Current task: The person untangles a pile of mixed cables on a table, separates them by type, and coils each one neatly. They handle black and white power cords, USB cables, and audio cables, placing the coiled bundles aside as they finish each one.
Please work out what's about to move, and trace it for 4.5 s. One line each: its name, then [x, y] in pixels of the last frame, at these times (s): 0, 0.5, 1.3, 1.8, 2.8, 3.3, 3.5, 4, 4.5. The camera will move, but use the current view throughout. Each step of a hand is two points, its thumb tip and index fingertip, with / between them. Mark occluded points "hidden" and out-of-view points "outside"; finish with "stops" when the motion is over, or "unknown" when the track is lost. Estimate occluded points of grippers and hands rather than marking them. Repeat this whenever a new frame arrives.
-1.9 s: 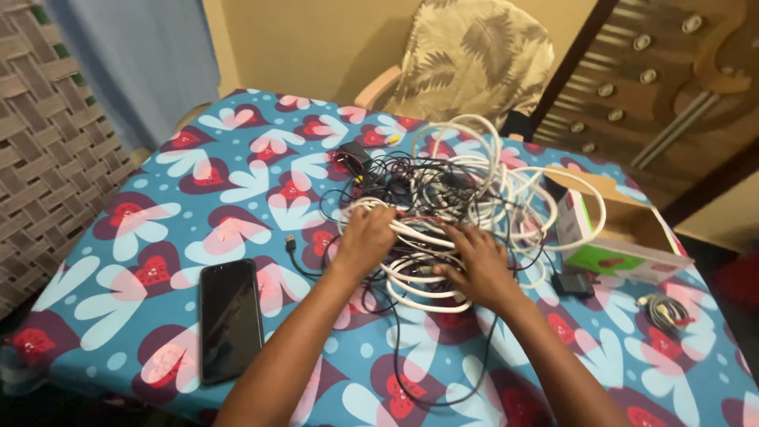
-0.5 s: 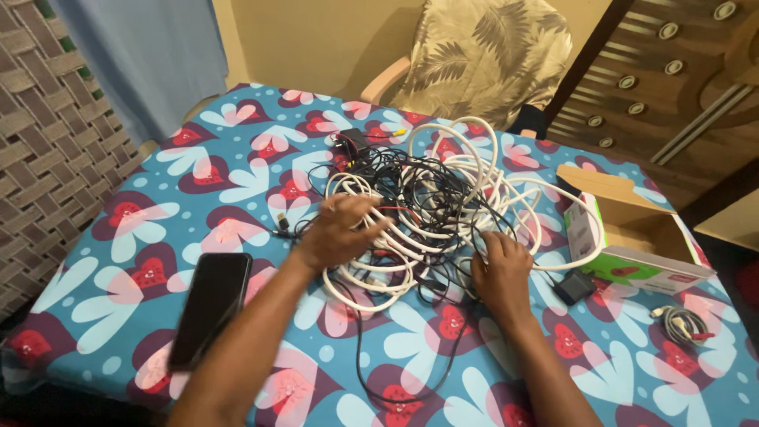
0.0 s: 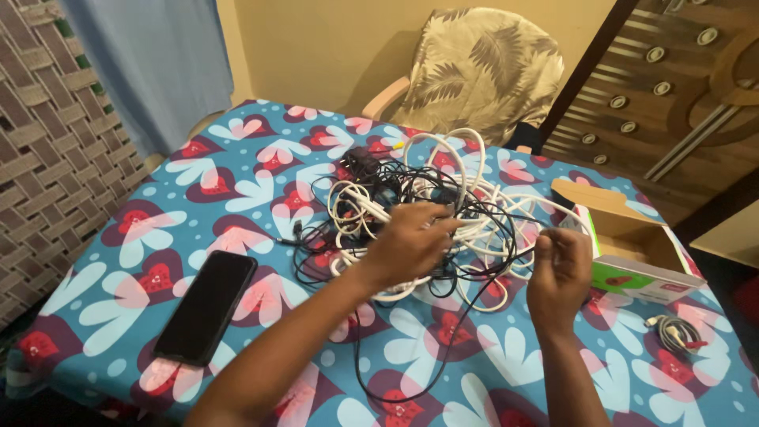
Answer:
black cable: [498, 273] [515, 274] [555, 252] [509, 211] [630, 215] [492, 205] [481, 220] [499, 213] [558, 198]
tangled pile of black and white cables: [425, 219] [427, 221] [445, 223] [445, 223] [441, 226] [433, 229] stops
left hand: [441, 243]/[455, 220] [481, 221]/[483, 213] [325, 146]/[332, 136] [479, 186]/[488, 213] [465, 226]/[456, 206] [467, 203]/[470, 193] [334, 131]/[352, 154] [367, 162]/[380, 149] [446, 209]/[423, 231]
right hand: [538, 239]/[539, 238] [592, 246]/[571, 246] [601, 233]/[597, 229] [470, 259]/[498, 221] [752, 156]/[756, 157] [498, 212]/[497, 188] [497, 246]/[496, 240] [526, 236]/[527, 219] [684, 199]/[676, 189]

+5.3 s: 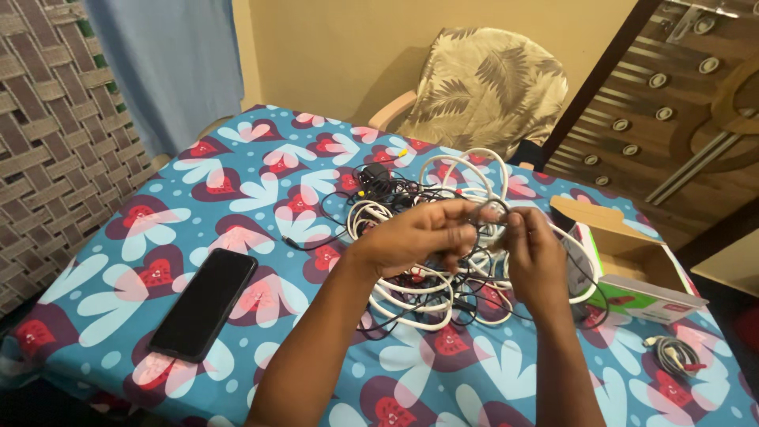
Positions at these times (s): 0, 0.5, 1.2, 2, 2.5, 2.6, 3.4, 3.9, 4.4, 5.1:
black cable: [496, 216] [477, 224] [509, 267] [509, 248] [507, 254] [521, 263] [512, 262] [497, 236] [496, 229] [475, 203]
left hand: [469, 228]/[490, 227] [454, 187]/[464, 185] [487, 284]/[494, 299] [495, 247]/[505, 272] [491, 244]/[483, 253] [501, 263]/[497, 279] [501, 246]/[495, 267] [479, 216]/[484, 243] [502, 231]/[493, 234] [458, 195]/[476, 205]
right hand: [510, 217]/[503, 219] [453, 268]/[445, 250] [543, 241]/[546, 240] [531, 238]/[533, 230] [523, 268]/[525, 259] [541, 252]/[553, 249] [518, 283]/[529, 236] [499, 255]/[501, 227] [502, 287]/[496, 275] [483, 253]/[480, 234]

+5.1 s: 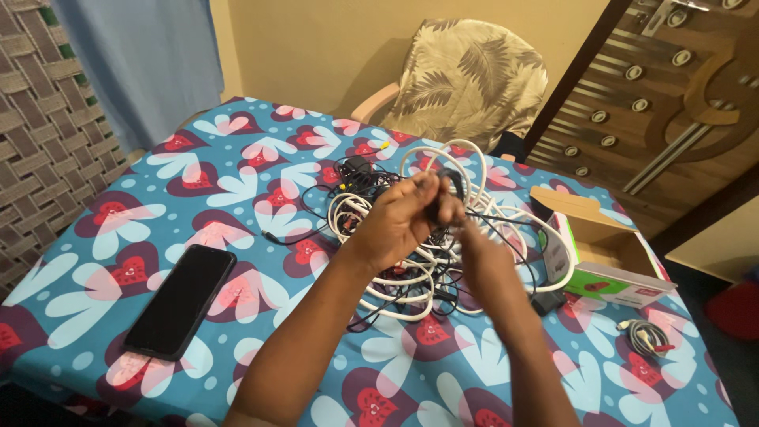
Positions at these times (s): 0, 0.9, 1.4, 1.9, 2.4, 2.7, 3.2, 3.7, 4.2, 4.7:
black cable: [451, 192] [476, 219] [474, 211] [476, 228] [469, 235] [482, 270] [484, 280] [501, 299] [634, 352] [670, 397]
left hand: [433, 183]/[451, 194] [465, 214]/[471, 242] [464, 206]/[475, 219] [464, 210]/[470, 229] [464, 222]/[461, 228] [475, 267]/[465, 264] [478, 267]/[469, 271] [501, 273]/[495, 266] [627, 337]/[613, 331] [666, 375]/[649, 366]
right hand: [460, 242]/[458, 223] [474, 240]/[470, 227] [474, 228]/[472, 211] [473, 239]/[490, 208] [488, 223]/[482, 219] [500, 249]/[496, 242] [487, 278]/[496, 262] [517, 285]/[500, 285] [644, 344]/[639, 349] [701, 389]/[701, 397]

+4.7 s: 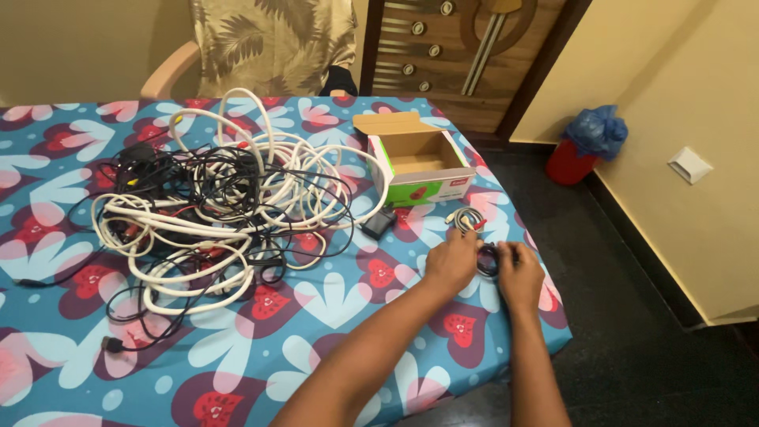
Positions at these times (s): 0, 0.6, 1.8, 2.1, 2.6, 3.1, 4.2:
black cable: [487, 260] [496, 259] [384, 233] [380, 232] [368, 223] [383, 222] [372, 218]
left hand: [480, 244]/[469, 241] [485, 269]/[490, 257] [377, 235]/[379, 227] [369, 236]/[368, 224] [358, 225]/[359, 211] [354, 222]/[368, 215] [357, 219]/[367, 216]
right hand: [504, 244]/[508, 249] [513, 249]/[515, 249] [393, 215]/[388, 214] [393, 202]/[385, 204] [372, 226]/[373, 208] [392, 214]/[389, 201] [378, 213]/[378, 195]

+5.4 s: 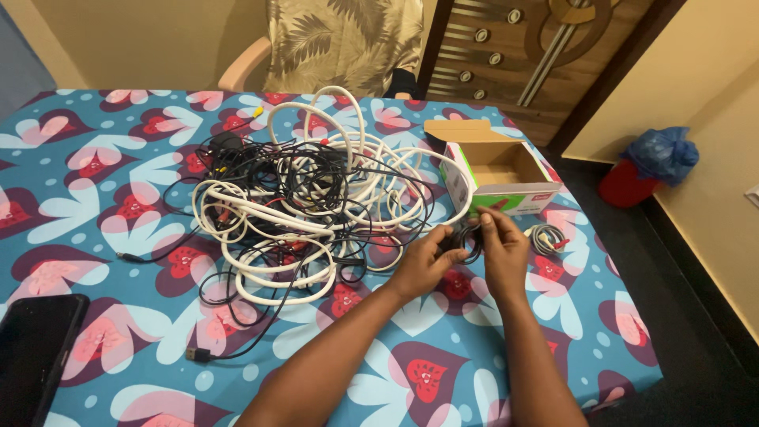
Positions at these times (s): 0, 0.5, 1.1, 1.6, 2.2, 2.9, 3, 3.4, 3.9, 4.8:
black cable: [467, 242] [456, 240] [452, 239] [454, 236] [461, 242] [453, 250] [454, 248] [469, 245] [469, 245] [455, 228]
left hand: [464, 253]/[457, 242] [449, 241]/[449, 232] [441, 234]/[443, 222] [447, 236]/[445, 224] [461, 255]/[459, 222] [452, 235]/[452, 226] [456, 237]/[454, 227] [466, 248]/[458, 237] [468, 259]/[465, 234] [445, 238]/[438, 215]
right hand: [484, 217]/[479, 208] [465, 237]/[466, 222] [447, 258]/[448, 240] [450, 245]/[455, 237] [474, 247]/[471, 233] [462, 230]/[457, 221] [466, 227]/[462, 223] [489, 221]/[485, 221] [492, 218]/[492, 217] [487, 219]/[481, 210]

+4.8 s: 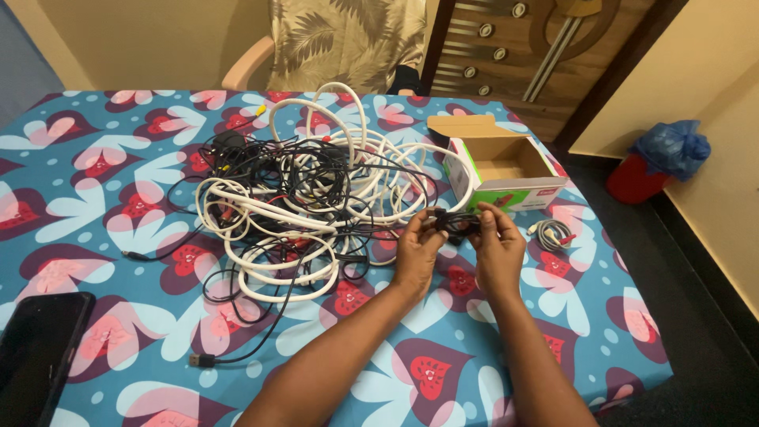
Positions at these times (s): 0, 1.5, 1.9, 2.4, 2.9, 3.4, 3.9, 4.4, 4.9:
black cable: [457, 223] [455, 223] [454, 226] [469, 232] [541, 258] [571, 267] [571, 265] [572, 263] [564, 263]
left hand: [446, 234]/[439, 210] [441, 225]/[444, 199] [437, 217]/[448, 215] [452, 234]/[466, 230] [525, 260]/[528, 240] [560, 254]/[564, 241] [568, 264]/[569, 265] [559, 264]/[557, 262] [559, 271]/[559, 256]
right hand: [489, 213]/[482, 205] [468, 224]/[468, 212] [468, 222]/[468, 213] [485, 217]/[479, 216] [559, 247]/[567, 238] [589, 255]/[592, 254] [589, 258]/[596, 257] [587, 259]/[597, 256] [584, 264]/[593, 256]

